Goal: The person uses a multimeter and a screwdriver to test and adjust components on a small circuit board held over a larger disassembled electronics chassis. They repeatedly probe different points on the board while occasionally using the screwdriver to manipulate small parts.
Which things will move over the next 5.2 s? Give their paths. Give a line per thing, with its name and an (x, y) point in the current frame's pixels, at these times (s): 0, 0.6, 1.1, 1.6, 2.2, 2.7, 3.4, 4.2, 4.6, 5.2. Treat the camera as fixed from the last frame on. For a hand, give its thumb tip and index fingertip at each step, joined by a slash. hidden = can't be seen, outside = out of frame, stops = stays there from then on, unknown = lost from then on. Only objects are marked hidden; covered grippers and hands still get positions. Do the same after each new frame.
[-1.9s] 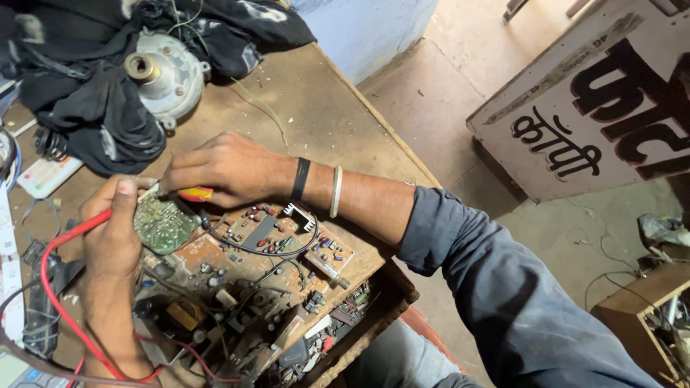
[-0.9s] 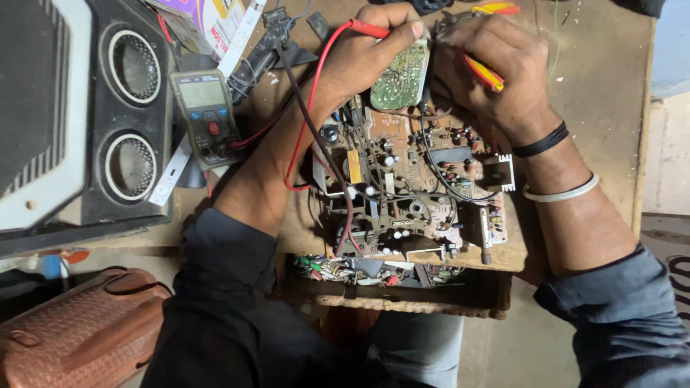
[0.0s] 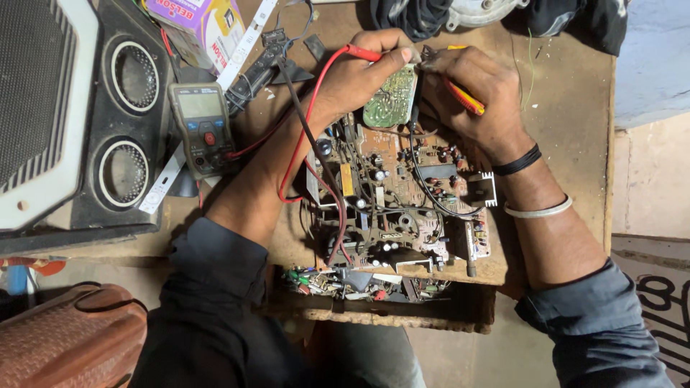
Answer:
small green circuit board: (391, 99) (386, 97) (379, 99) (377, 100) (386, 93) (385, 92) (383, 95) (382, 99) (385, 99) (389, 95)
red multimeter probe: (364, 53) (362, 51) (347, 56) (343, 56) (359, 46) (361, 44) (363, 49) (360, 53) (362, 54) (367, 51)
red and yellow handled hand tool: (460, 94) (455, 95) (467, 88) (451, 96) (450, 98) (447, 98) (447, 106) (463, 99) stops
left hand: (409, 52)/(405, 62) (408, 51)/(402, 65) (394, 53)/(387, 65) (392, 55)/(384, 69) (407, 51)/(397, 69) (403, 51)/(398, 67) (406, 51)/(394, 72) (399, 52)/(394, 70) (402, 46)/(384, 65) (407, 43)/(388, 61)
right hand: (430, 79)/(434, 70) (423, 77)/(423, 65) (434, 72)/(429, 50) (437, 77)/(431, 44) (433, 87)/(427, 65) (427, 95)/(422, 63) (421, 90)/(419, 71) (431, 85)/(432, 73) (427, 85)/(428, 76) (428, 90)/(430, 81)

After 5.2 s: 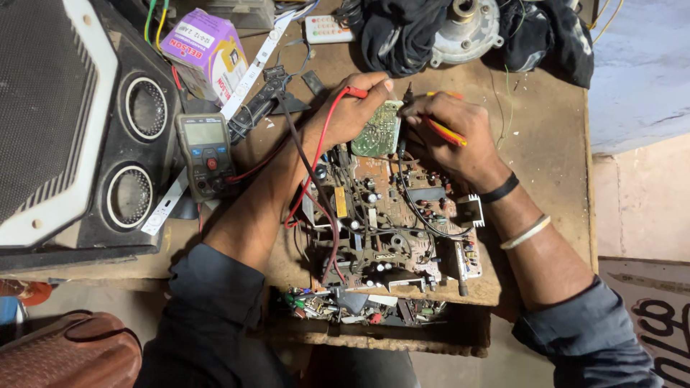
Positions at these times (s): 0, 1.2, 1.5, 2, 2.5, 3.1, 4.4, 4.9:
small green circuit board: (378, 129) (368, 135) (366, 134) (369, 129) (368, 126) (391, 123) (393, 118) (387, 107)
red multimeter probe: (357, 93) (344, 98) (341, 99) (344, 93) (340, 92) (363, 86) hidden (348, 68)
red and yellow handled hand tool: (440, 128) (493, 86) (483, 89) (434, 106) (427, 106) (420, 107) (454, 99) hidden
left hand: (391, 85)/(376, 100) (381, 95)/(370, 114) (378, 97)/(365, 115) (376, 91)/(369, 107) (374, 87)/(371, 105) (403, 85)/(380, 104) (412, 78)/(410, 90) (389, 75)/(392, 76)
right hand: (411, 123)/(412, 115) (484, 69)/(481, 68) (465, 78)/(464, 77) (431, 100)/(410, 94) (417, 92)/(417, 89) (426, 104)/(426, 81) (451, 107)/(458, 96) (428, 81)/(421, 82)

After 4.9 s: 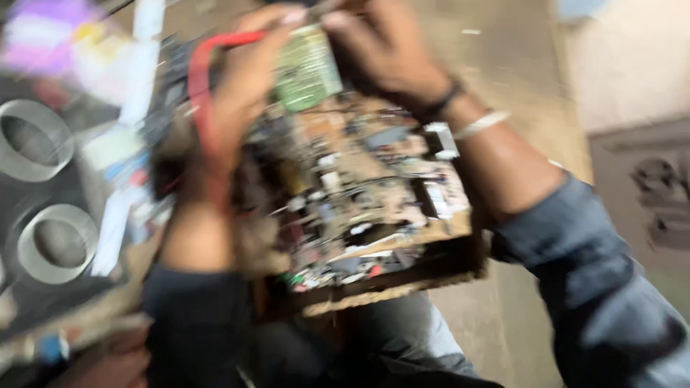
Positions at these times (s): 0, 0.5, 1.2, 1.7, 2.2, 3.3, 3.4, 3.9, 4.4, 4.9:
small green circuit board: (306, 68) (286, 87) (275, 59) (276, 63) (273, 68) (257, 66) (257, 68) (268, 81) (277, 84) (278, 85)
red multimeter probe: (239, 39) hidden hidden hidden hidden (166, 61) (169, 63) (187, 49) (201, 45) (210, 47)
red and yellow handled hand tool: hidden hidden (328, 38) (337, 39) (340, 43) (343, 50) (349, 49) (361, 37) (347, 57) (341, 65)
left hand: (290, 29)/(297, 27) (276, 50)/(281, 47) (222, 34)/(233, 52) (222, 40)/(239, 45) (223, 35)/(255, 38) (207, 27)/(261, 25) (206, 26)/(261, 27) (237, 25)/(285, 50) (250, 34)/(275, 44) (255, 37)/(284, 53)
right hand: (327, 28)/(323, 30) (297, 51)/(287, 41) (300, 70)/(325, 64) (307, 57)/(311, 53) (314, 54)/(305, 45) (301, 68)/(313, 58) (303, 65)/(316, 56) (320, 47)/(335, 34) (312, 64)/(331, 55) (311, 63)/(315, 54)

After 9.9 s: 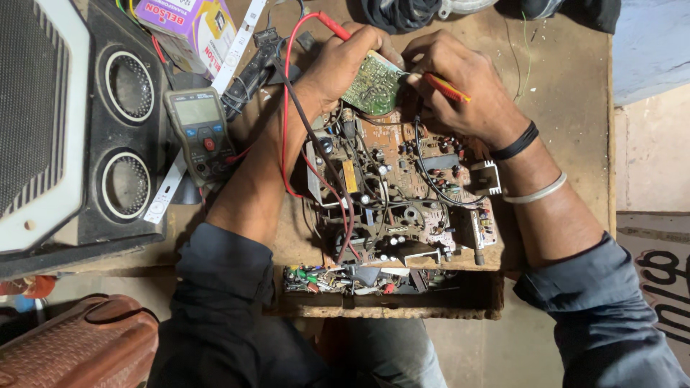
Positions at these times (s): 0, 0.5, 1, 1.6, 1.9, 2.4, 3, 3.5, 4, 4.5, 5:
right hand: (410, 78)/(419, 69) (409, 75)/(422, 69) (414, 73)/(421, 68) (410, 75)/(423, 71) (412, 76)/(423, 71) (408, 76)/(427, 73) (411, 77)/(422, 68) (424, 74)/(429, 65) (420, 75)/(428, 67) (421, 79)/(431, 69) (417, 81)/(429, 71)

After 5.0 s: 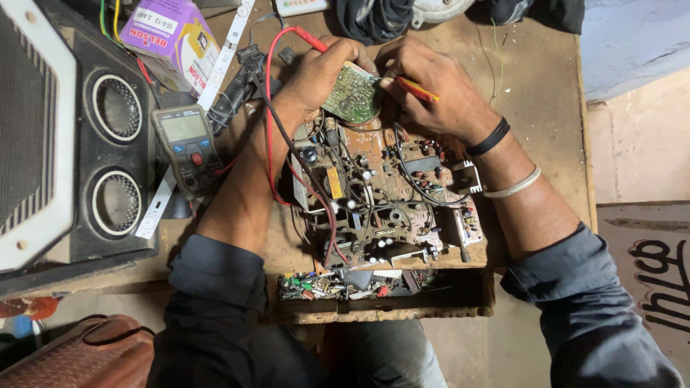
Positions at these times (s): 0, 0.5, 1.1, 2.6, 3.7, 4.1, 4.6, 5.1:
small green circuit board: (353, 94) (352, 94) (353, 96) (362, 57) (348, 71) (342, 73) stops
red multimeter probe: (312, 40) (309, 40) (312, 40) (335, 20) (301, 32) (292, 35) (292, 41) (297, 41)
red and yellow handled hand tool: (413, 87) (420, 88) (421, 93) (456, 105) (441, 57) (415, 82) (405, 64) (399, 64)
left hand: (351, 50)/(364, 70) (350, 49)/(361, 70) (358, 44)/(370, 70) (365, 26)/(360, 41) (354, 50)/(355, 43) (352, 50)/(351, 44) stops
right hand: (390, 85)/(400, 76) (405, 89)/(402, 70) (407, 93)/(416, 77) (422, 95)/(427, 69) (419, 64)/(411, 40) (393, 87)/(392, 68) (392, 76)/(393, 69) (382, 71)/(374, 65)

